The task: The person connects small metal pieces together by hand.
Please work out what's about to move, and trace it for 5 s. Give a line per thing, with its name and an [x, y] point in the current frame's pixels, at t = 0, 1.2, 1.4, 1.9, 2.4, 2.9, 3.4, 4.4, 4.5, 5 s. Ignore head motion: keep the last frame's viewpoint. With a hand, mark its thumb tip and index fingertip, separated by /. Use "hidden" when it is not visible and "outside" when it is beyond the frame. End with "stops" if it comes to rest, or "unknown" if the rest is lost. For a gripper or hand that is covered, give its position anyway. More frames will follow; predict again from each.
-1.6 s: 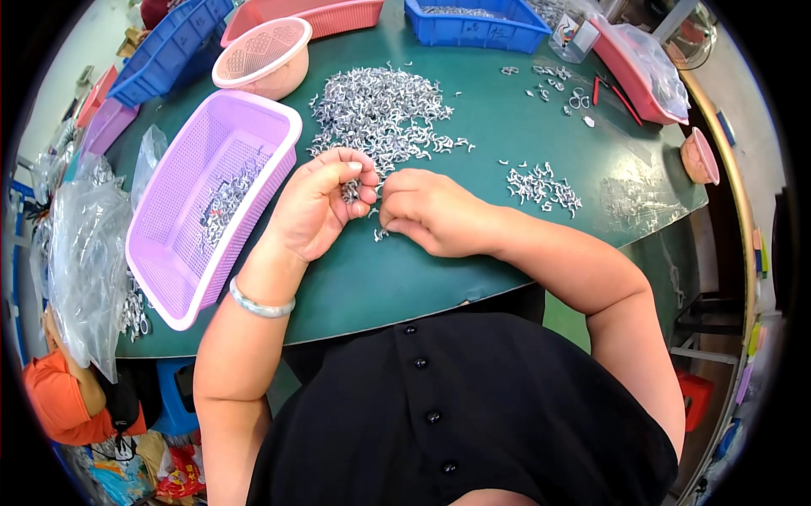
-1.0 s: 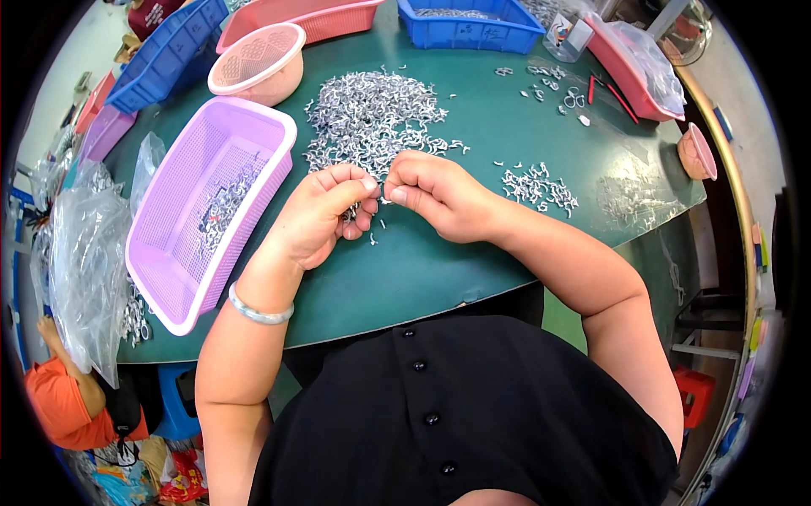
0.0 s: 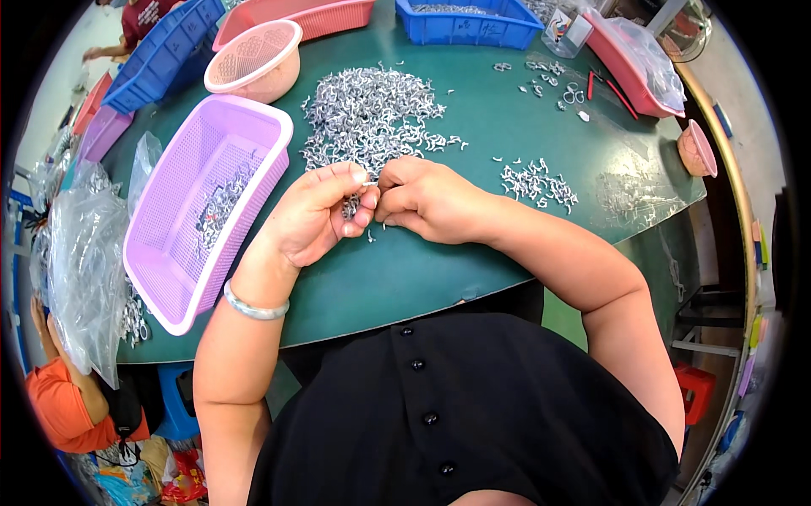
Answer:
handful of small metal pieces: [350, 206] [342, 201] [345, 207] [349, 213] [342, 196] [340, 191] [343, 207] [353, 195] [334, 183] hidden
small curved metal piece: [370, 235] [370, 235] [370, 235] [370, 235] [370, 235] [370, 240] [376, 193] hidden hidden hidden
left hand: [361, 174]/[365, 186] [355, 173]/[358, 176] [364, 176]/[364, 183] [370, 181]/[370, 192] [345, 167]/[352, 175] [338, 167]/[350, 167] [362, 177]/[363, 185] [350, 169]/[364, 173] [325, 158]/[348, 157] [187, 188]/[197, 178]
right hand: [391, 222]/[387, 214] [387, 202]/[387, 200] [387, 192]/[389, 191] [392, 178]/[387, 183] [376, 238]/[372, 231] [377, 238]/[375, 234] [385, 193]/[387, 193] [457, 410]/[448, 400] [441, 459]/[430, 445] outside

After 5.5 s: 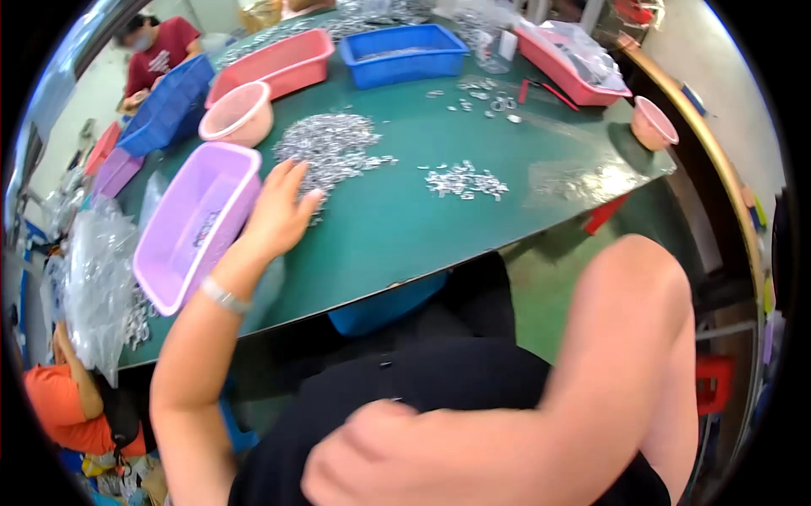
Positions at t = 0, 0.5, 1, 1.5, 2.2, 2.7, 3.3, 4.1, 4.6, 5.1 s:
heap of small curved metal pieces: [327, 168] [336, 162] [329, 197] [320, 215] [317, 204] stops
small metal clasp piece: hidden hidden hidden hidden hidden [313, 209] [346, 171] [497, 120] hidden hidden
left hand: [315, 192]/[305, 163] [336, 169]/[323, 145] [327, 238]/[318, 199] [313, 260]/[305, 226] [293, 201]/[299, 195] [312, 216]/[317, 215] [308, 217]/[309, 213] [297, 213]/[300, 210] [294, 214]/[297, 211] [298, 207]/[303, 206]
right hand: outside/[378, 480] [417, 207]/[401, 186] [359, 214]/[339, 185] [349, 214]/[339, 207] [326, 229]/[325, 222] [319, 204]/[316, 204] [353, 170]/[352, 169] [505, 125]/[502, 121] [464, 108]/[461, 105] [354, 217]/[352, 213]

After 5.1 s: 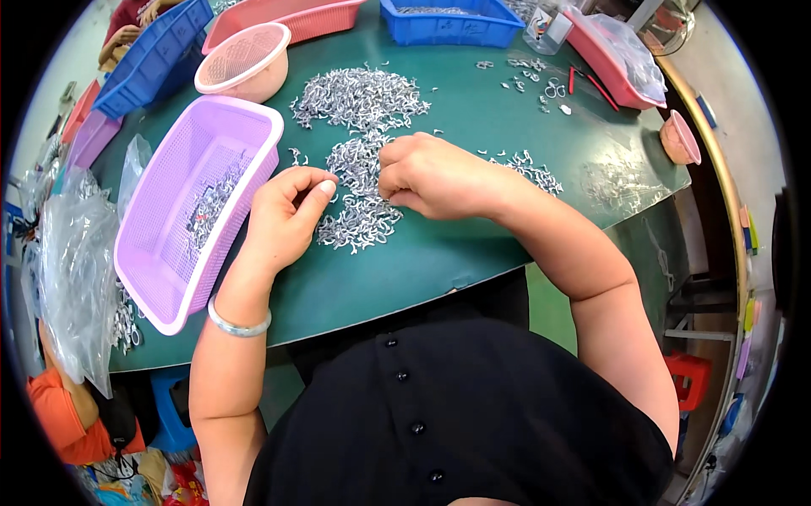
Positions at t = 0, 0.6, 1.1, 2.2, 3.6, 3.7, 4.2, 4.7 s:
left hand: [328, 185]/[332, 182] [350, 189]/[355, 185] [373, 191]/[376, 185] [358, 184]/[365, 183] [381, 202]/[381, 195] [388, 207]/[386, 200] [379, 197]/[379, 195] [383, 204]/[383, 199]
right hand: [398, 201]/[397, 196] [391, 188]/[391, 185] [388, 166]/[390, 178] [385, 188]/[385, 179] [407, 192]/[404, 190] [406, 194]/[400, 191] stops

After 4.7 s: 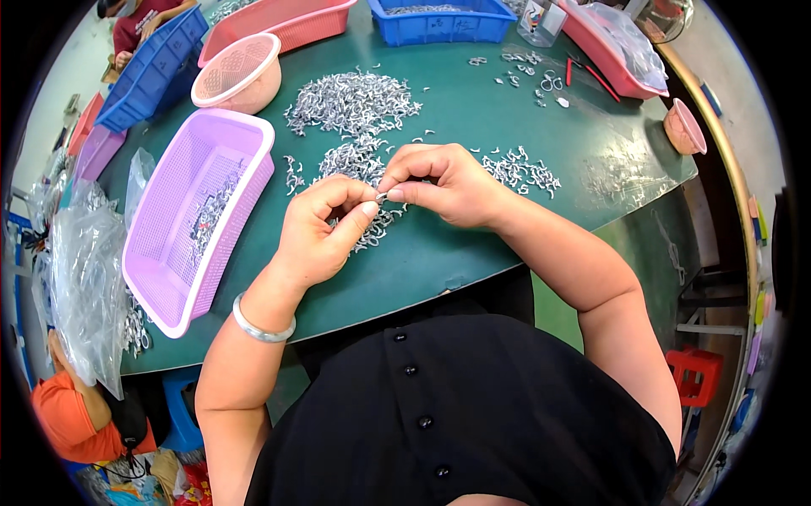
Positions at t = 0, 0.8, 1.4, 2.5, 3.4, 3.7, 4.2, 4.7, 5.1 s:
left hand: [372, 208]/[372, 203] [346, 194]/[332, 202] [369, 197]/[381, 202] [338, 180]/[347, 182] [366, 190]/[374, 205] [365, 191]/[375, 202] [343, 188]/[356, 180] [366, 200]/[380, 204] [377, 200]/[380, 210]
right hand: [395, 196]/[383, 195] [399, 205]/[399, 199] [390, 186]/[390, 193] [399, 218]/[399, 214] [400, 194]/[398, 184] [403, 194]/[399, 189] [399, 213]/[397, 210] [397, 197]/[395, 197] [396, 197]/[394, 197]

